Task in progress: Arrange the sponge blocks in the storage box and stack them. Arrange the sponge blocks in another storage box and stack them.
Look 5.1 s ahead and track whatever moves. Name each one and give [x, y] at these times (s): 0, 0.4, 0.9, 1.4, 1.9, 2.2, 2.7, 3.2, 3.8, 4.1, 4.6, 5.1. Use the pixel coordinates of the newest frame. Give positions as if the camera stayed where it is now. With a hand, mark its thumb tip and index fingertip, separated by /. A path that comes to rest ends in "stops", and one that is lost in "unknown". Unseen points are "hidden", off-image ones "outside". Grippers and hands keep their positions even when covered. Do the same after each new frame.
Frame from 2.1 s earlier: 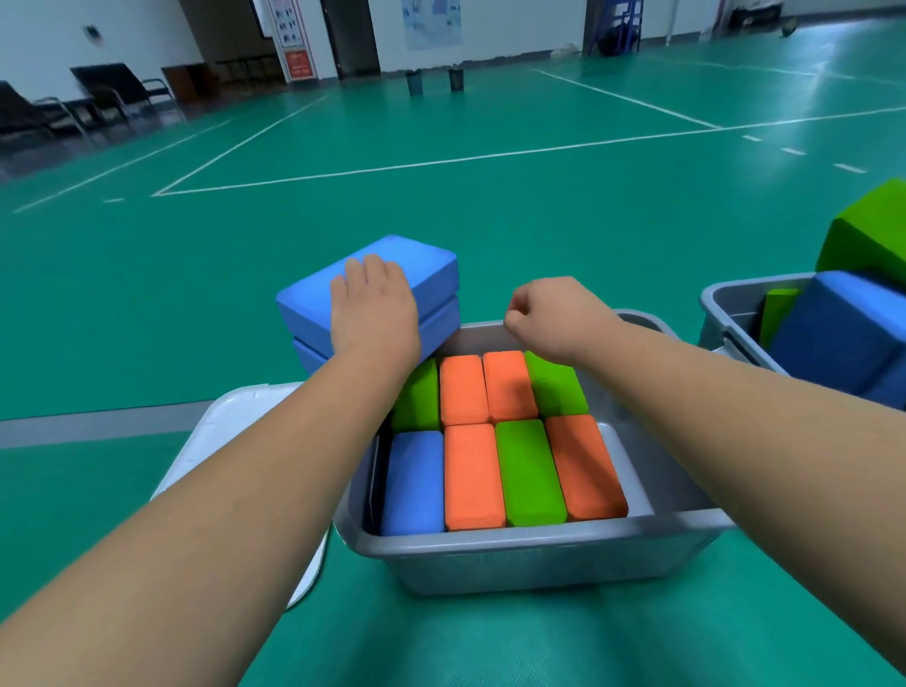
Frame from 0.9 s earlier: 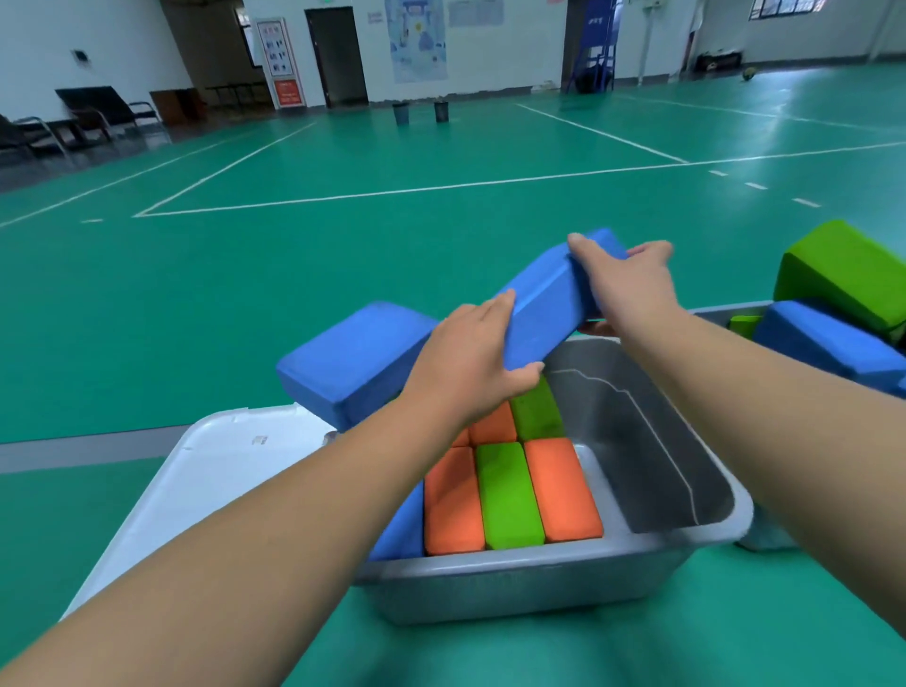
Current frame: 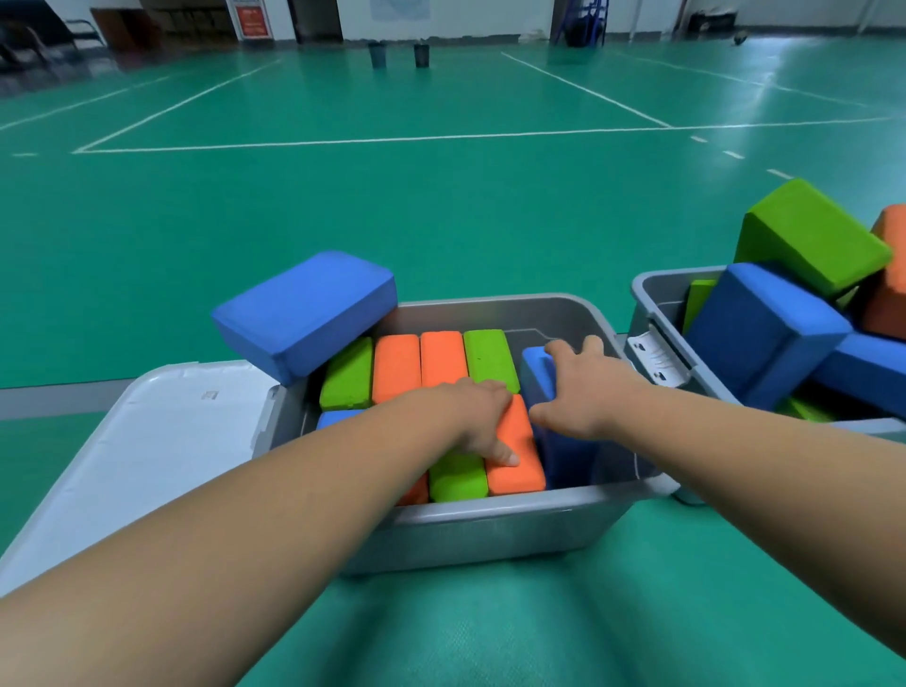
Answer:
blue sponge block: [555, 422] [563, 454] [555, 430] stops
blue sponge block: [306, 314] [306, 314] [291, 302] [296, 294] [487, 280] [550, 283] [532, 316] [528, 341] [521, 351] [522, 350] [530, 355] [530, 355]
left hand: [513, 461]/[504, 395] [497, 450]/[496, 396] [323, 336]/[314, 284] [319, 355]/[311, 297] [496, 366]/[476, 291] [512, 440]/[508, 382] [513, 445]/[510, 391] [507, 446]/[508, 391] [506, 442]/[511, 388] [496, 436]/[501, 388] [500, 479]/[503, 443] [759, 334]/[767, 339]
right hand: [534, 413]/[557, 362] [535, 432]/[558, 436] [477, 337]/[494, 352] [449, 319]/[457, 321] [531, 235]/[563, 234] [565, 256]/[609, 225] [521, 328]/[546, 318] [552, 364]/[548, 354] [547, 375]/[529, 368] [545, 362]/[533, 364] [597, 400]/[580, 394] [844, 317]/[809, 330]

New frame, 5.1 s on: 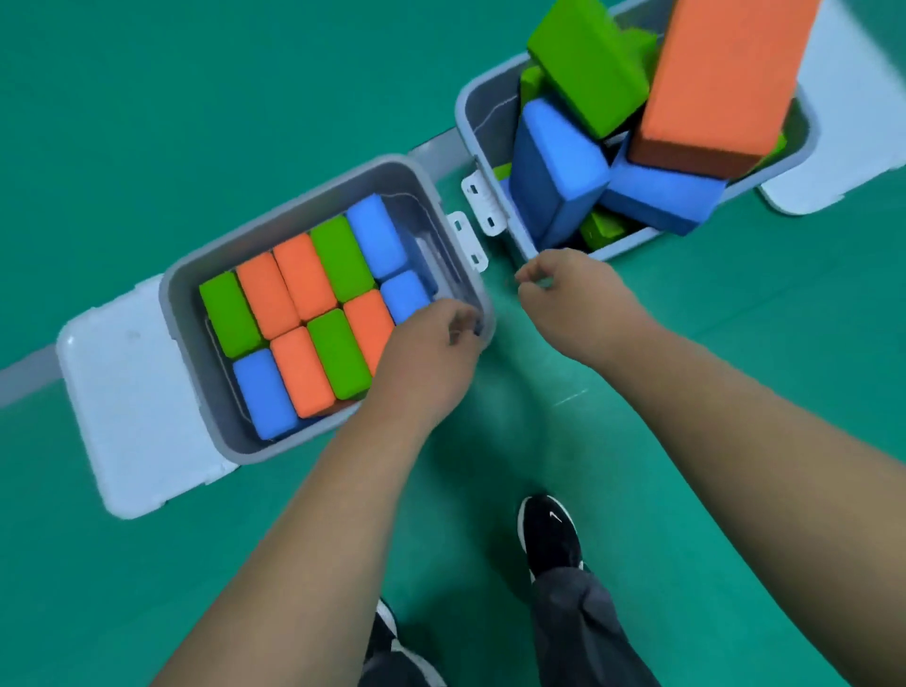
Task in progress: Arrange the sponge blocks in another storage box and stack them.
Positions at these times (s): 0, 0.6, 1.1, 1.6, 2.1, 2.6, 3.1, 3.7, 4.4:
green sponge block: [589, 64] [589, 64] [599, 28] [608, 48] [610, 47] [616, 39] [580, 18] [411, 93] [431, 205]
orange sponge block: [725, 78] [725, 78] [725, 78] [728, 130] [744, 137] [741, 113] [713, 80] [531, 164] [473, 122]
left hand: [466, 330]/[480, 316] [604, 103]/[618, 108] outside/[517, 19] [617, 31]/[547, 41] [612, 30]/[549, 58] [619, 22]/[550, 48] [552, 10]/[518, 57] [366, 139]/[374, 151] [373, 175]/[377, 185]
right hand: [529, 285]/[520, 282] [724, 59]/[713, 60] outside outside [713, 50]/[703, 35] [714, 34]/[702, 9] outside [512, 53]/[509, 73] [472, 23]/[483, 54]

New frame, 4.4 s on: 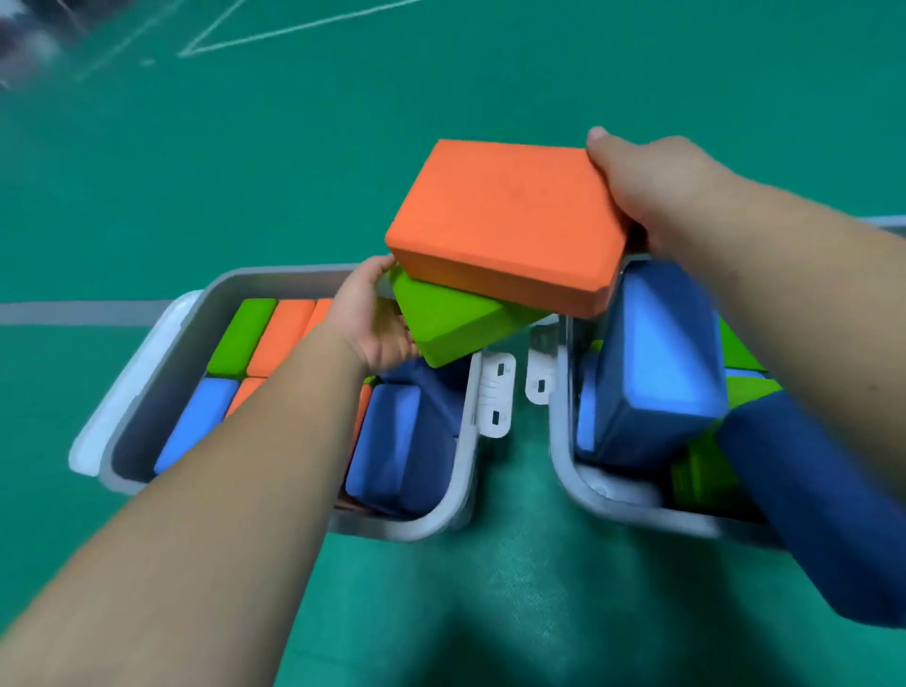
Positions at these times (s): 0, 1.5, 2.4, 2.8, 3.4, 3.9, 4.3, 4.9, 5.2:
green sponge block: [456, 320] [571, 337] stops
orange sponge block: [510, 224] [485, 239] [546, 309] stops
blue sponge block: [658, 361] [658, 361] [680, 367] [763, 144] [485, 122] [525, 163] [437, 179] stops
blue sponge block: [821, 503] [821, 503] [821, 503] [821, 503] [821, 503] [821, 503] [821, 503] outside outside
left hand: [409, 259]/[428, 280] [403, 211]/[396, 191] [771, 308]/[718, 319] outside/[749, 80] [360, 83]/[375, 116] [413, 157]/[407, 127] [659, 130]/[663, 148] outside/[827, 421] outside/[799, 453]
right hand: [578, 130]/[592, 180] [617, 198]/[628, 228] [742, 279]/[712, 274] [881, 96]/[848, 109] [510, 207]/[551, 77] [565, 216]/[584, 123] [754, 241]/[765, 209] outside outside

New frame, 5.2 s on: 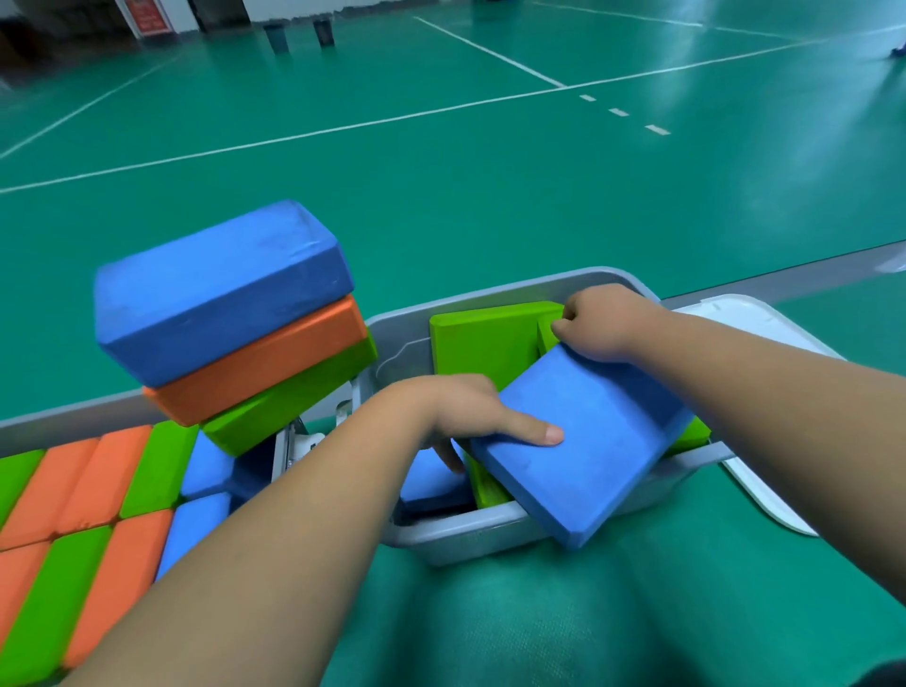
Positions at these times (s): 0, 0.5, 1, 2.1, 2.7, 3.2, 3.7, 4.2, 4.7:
blue sponge block: [583, 436] [463, 249] [291, 169] [184, 224] [196, 230] stops
blue sponge block: [433, 482] [433, 482] [433, 482] [433, 482] [433, 482] [433, 482] [453, 459] [464, 480] [438, 451]
green sponge block: [486, 482] [486, 482] [486, 482] [486, 482] [486, 482] [521, 442] [525, 446] [532, 439] [535, 435]
left hand: [559, 441]/[521, 434] [432, 206]/[403, 229] [136, 81]/[158, 175] [290, 199]/[300, 190] [438, 431]/[430, 424] [458, 455]/[480, 440] [442, 476]/[418, 419] [448, 515]/[422, 474] [467, 400]/[436, 389]
right hand: [559, 321]/[581, 338] [497, 233]/[518, 185] [325, 235]/[370, 153] [380, 232]/[370, 178] [521, 381]/[516, 373] [477, 391]/[468, 377] [466, 395]/[466, 394] [473, 390]/[466, 396] [462, 374]/[485, 387]

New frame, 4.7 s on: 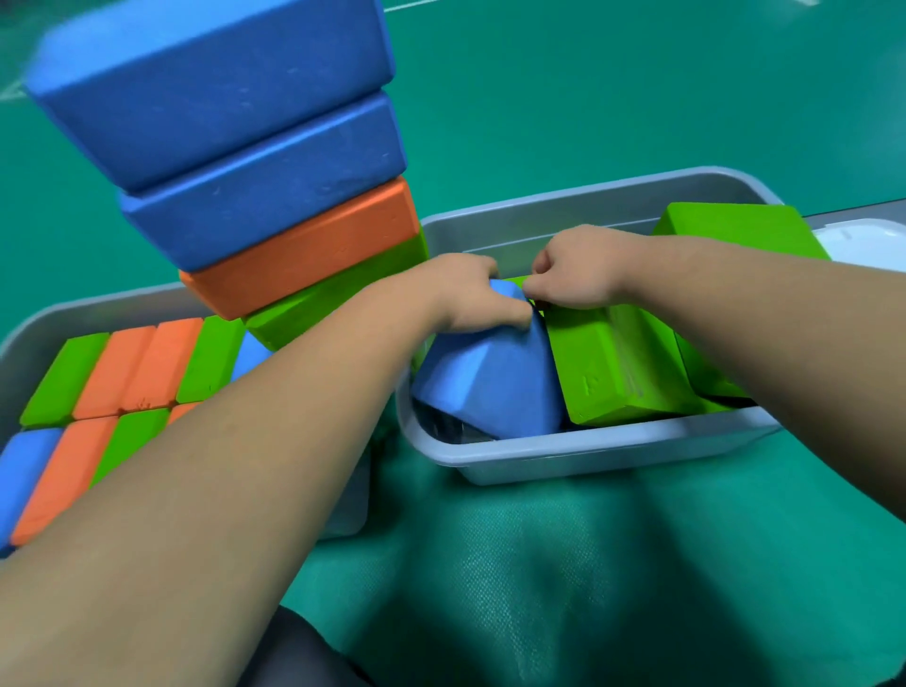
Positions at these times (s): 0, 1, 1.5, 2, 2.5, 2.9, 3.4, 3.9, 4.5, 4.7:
blue sponge block: [491, 371] [469, 374] [534, 177] [740, 257] [747, 229] stops
green sponge block: [555, 261] [555, 261] [555, 261] [555, 261] [555, 261] [536, 277] [560, 238] [550, 250] [564, 158] [556, 112]
green sponge block: [616, 361] [611, 369] [564, 397] stops
left hand: [530, 317]/[494, 302] [509, 313]/[449, 292] [560, 109]/[482, 106] [606, 281]/[608, 312] [464, 344]/[465, 356] [486, 321]/[506, 292] [519, 259]/[521, 242] [573, 265]/[540, 286] [578, 123]/[524, 138] [571, 95]/[525, 100]
right hand: [526, 286]/[552, 305] [525, 303]/[527, 309] [567, 130]/[567, 177] [634, 249]/[636, 219] [556, 287]/[552, 283] [548, 348]/[543, 348] [530, 331]/[531, 323] [565, 328]/[577, 326] [602, 183]/[603, 140] [591, 169]/[602, 101]

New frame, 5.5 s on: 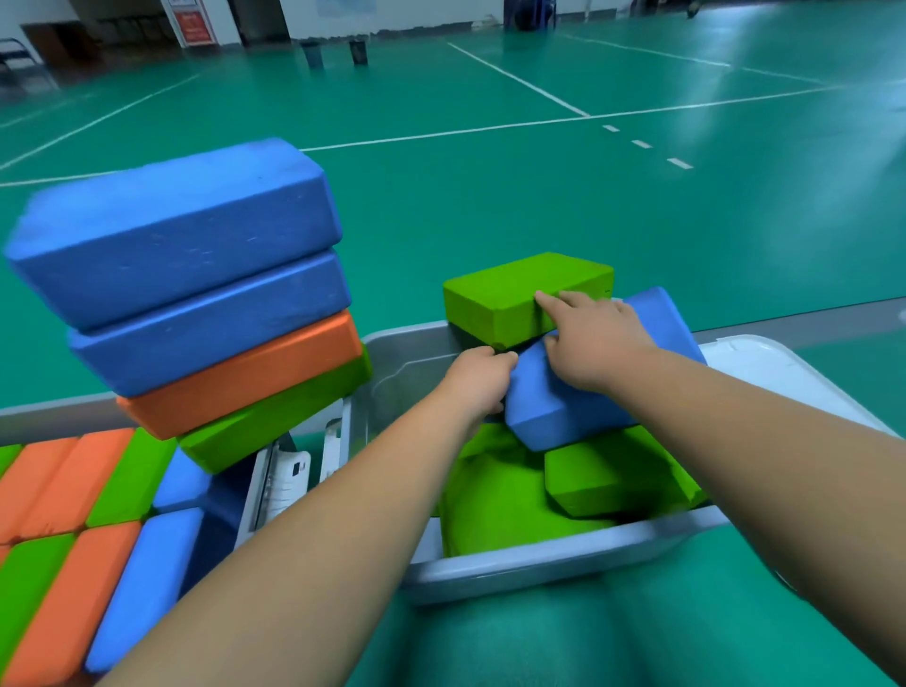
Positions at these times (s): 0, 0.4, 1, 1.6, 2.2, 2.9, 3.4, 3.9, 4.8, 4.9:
green sponge block: [503, 507] [503, 507] [503, 507] [503, 507] [503, 507] [503, 507] [503, 507] [485, 507] [484, 492] [484, 492]
green sponge block: [484, 442] [484, 442] [484, 442] [380, 474] [411, 450] [404, 451] [335, 484] [331, 502] [364, 496] [369, 493]
left hand: [517, 361]/[511, 373] [483, 375]/[478, 375] [415, 433]/[427, 436] [360, 469]/[358, 465] [364, 464]/[375, 453] [364, 464]/[373, 457] [363, 464]/[370, 459] [358, 465]/[379, 444] [395, 486]/[428, 409] [402, 486]/[433, 411]
right hand: [549, 332]/[540, 288] [546, 340]/[544, 302] [442, 379]/[440, 384] [410, 474]/[398, 453] [409, 504]/[387, 451] [404, 478]/[405, 435] [391, 444]/[394, 410] [436, 470]/[441, 410] [439, 469]/[472, 422] [441, 469]/[469, 425]

